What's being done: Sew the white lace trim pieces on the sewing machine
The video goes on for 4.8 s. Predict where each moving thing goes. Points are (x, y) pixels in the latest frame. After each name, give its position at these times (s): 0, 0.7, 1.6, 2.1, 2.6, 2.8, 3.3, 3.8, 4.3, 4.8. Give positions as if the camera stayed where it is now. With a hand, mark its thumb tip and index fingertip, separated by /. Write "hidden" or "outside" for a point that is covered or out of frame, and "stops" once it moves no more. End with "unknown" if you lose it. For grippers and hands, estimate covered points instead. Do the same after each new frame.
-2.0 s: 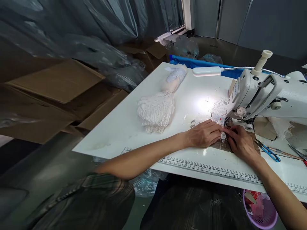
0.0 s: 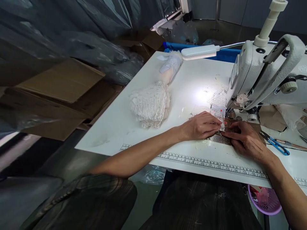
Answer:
white lace piece: (217, 119) (216, 119) (214, 125) (210, 125) (210, 125) (211, 126) (216, 121) (218, 120) (217, 118) (218, 116)
left hand: (217, 130)/(221, 130) (218, 130)/(218, 132) (217, 131)/(222, 123) (217, 112)/(213, 112) (222, 111)/(222, 107) (223, 108)/(220, 104) (223, 133)/(222, 121) (223, 125)/(225, 119) (221, 124)/(227, 118) (221, 124)/(226, 118)
right hand: (232, 135)/(220, 134) (236, 132)/(223, 127) (231, 135)/(220, 130) (230, 135)/(220, 131) (230, 135)/(219, 131) (230, 135)/(220, 130) (231, 135)/(220, 130) (232, 133)/(221, 127) stops

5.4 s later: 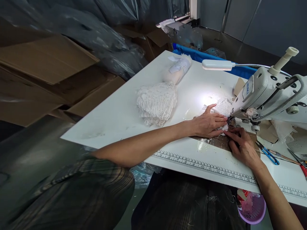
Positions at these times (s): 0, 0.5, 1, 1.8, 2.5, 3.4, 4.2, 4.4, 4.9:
white lace piece: (220, 119) (220, 118) (220, 115) (219, 114) (220, 111) (221, 113) (222, 108) (221, 106) (219, 105)
blue thread snips: (268, 153) (268, 153) (268, 153) (268, 153) (268, 153) (269, 152) (237, 127) (232, 123) (228, 122)
left hand: (223, 130)/(228, 127) (223, 130)/(224, 130) (223, 128)/(225, 127) (226, 125)/(225, 121) (226, 119)/(226, 122) (226, 125)/(224, 126) (227, 123)/(227, 114) (226, 121)/(228, 114) (224, 120)/(228, 112)
right hand: (231, 139)/(222, 132) (231, 139)/(222, 132) (230, 138)/(222, 130) (238, 134)/(234, 124) (230, 134)/(226, 126) (261, 145)/(255, 139) (237, 129)/(236, 133) (232, 124)/(233, 128) (228, 121)/(230, 124)

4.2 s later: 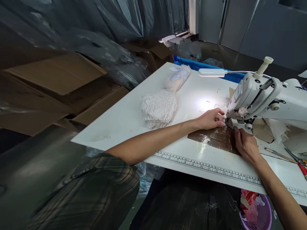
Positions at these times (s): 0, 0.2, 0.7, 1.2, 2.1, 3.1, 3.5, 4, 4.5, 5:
blue thread snips: (234, 128) (229, 124) (225, 123) (225, 122) (256, 141) stops
left hand: (224, 125)/(224, 116) (223, 123)/(225, 116) (222, 122)/(225, 115) (224, 124)/(224, 113) (221, 121)/(221, 122) (220, 125)/(220, 129) (220, 126)/(220, 129) (220, 126)/(219, 130) (220, 132)/(217, 131) (219, 131)/(219, 129)
right hand: (233, 129)/(233, 135) (228, 126)/(231, 129) (225, 122)/(228, 126) (225, 121)/(227, 124) (233, 134)/(228, 132) (227, 136)/(222, 131) (235, 130)/(229, 128) (233, 131)/(227, 127) (228, 135)/(221, 128) (225, 134)/(223, 127)

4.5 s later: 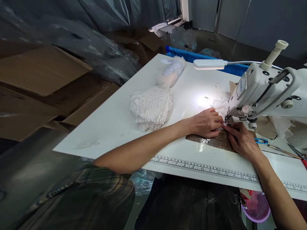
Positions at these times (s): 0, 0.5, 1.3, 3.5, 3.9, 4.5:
white lace piece: (218, 111) (218, 109) (218, 106) (211, 104) (213, 105) (206, 100)
left hand: (220, 130)/(217, 129) (220, 130)/(219, 127) (219, 131)/(223, 123) (204, 107)/(209, 103) (207, 107)/(208, 103) (164, 106)/(162, 95)

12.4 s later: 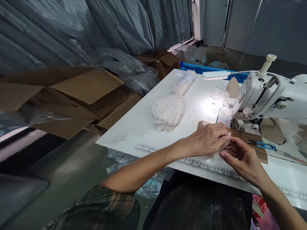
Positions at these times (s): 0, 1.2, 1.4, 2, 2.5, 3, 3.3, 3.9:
white lace piece: (222, 141) (216, 149) (217, 137) (222, 135) stops
left hand: (228, 138)/(226, 144) (214, 126)/(219, 125) (213, 116)/(221, 115) (226, 132)/(228, 127) (226, 136)/(226, 138) (226, 134)/(224, 137) stops
right hand: (218, 156)/(220, 142) (230, 145)/(230, 150) (231, 132)/(232, 134) (233, 136)/(234, 135) (236, 136)/(231, 135) (234, 138)/(226, 131) (234, 138)/(226, 130) (237, 138)/(228, 132)

